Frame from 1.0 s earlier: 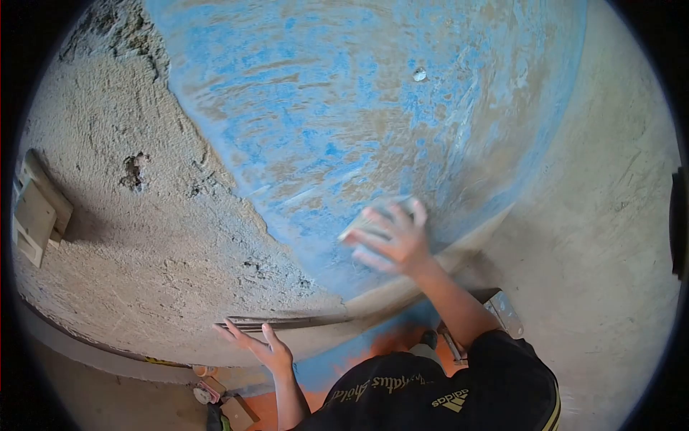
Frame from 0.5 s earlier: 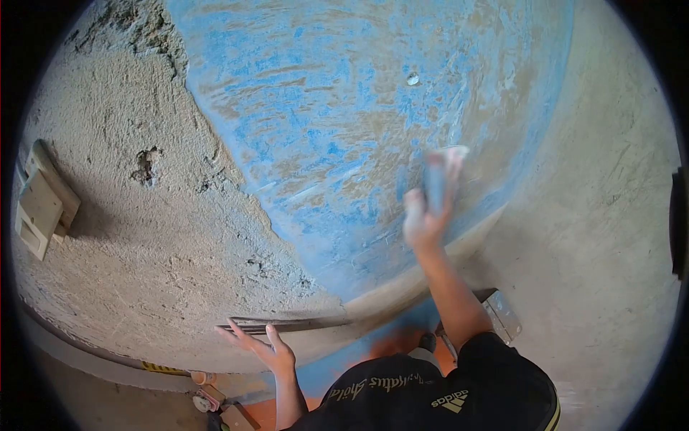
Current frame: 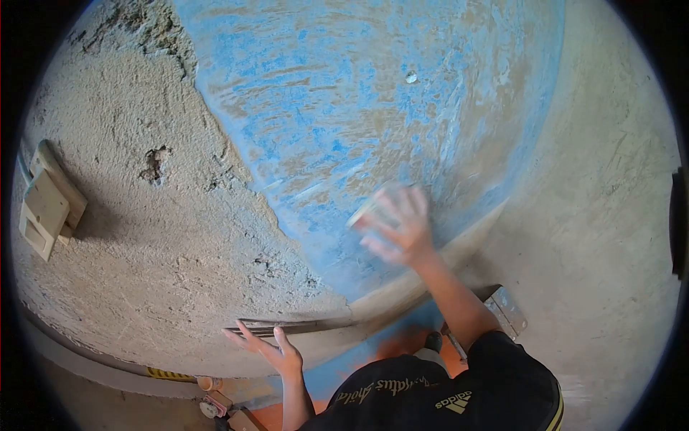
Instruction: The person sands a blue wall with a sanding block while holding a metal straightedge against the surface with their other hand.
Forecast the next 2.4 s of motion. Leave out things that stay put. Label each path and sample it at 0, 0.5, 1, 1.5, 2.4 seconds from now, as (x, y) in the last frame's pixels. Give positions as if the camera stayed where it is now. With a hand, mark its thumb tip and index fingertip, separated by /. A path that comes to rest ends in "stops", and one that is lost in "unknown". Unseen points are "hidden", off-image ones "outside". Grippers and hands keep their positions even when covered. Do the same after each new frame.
sanding block: (385, 211) (429, 173) (431, 174) (398, 213) (482, 168)
left hand: (276, 327)/(235, 321) (275, 325)/(235, 322) (277, 321)/(236, 321) (277, 329)/(239, 322) (315, 304)/(270, 309)
right hand: (372, 229)/(369, 200) (390, 193)/(409, 152) (395, 197)/(405, 161) (378, 239)/(373, 211) (456, 179)/(468, 150)

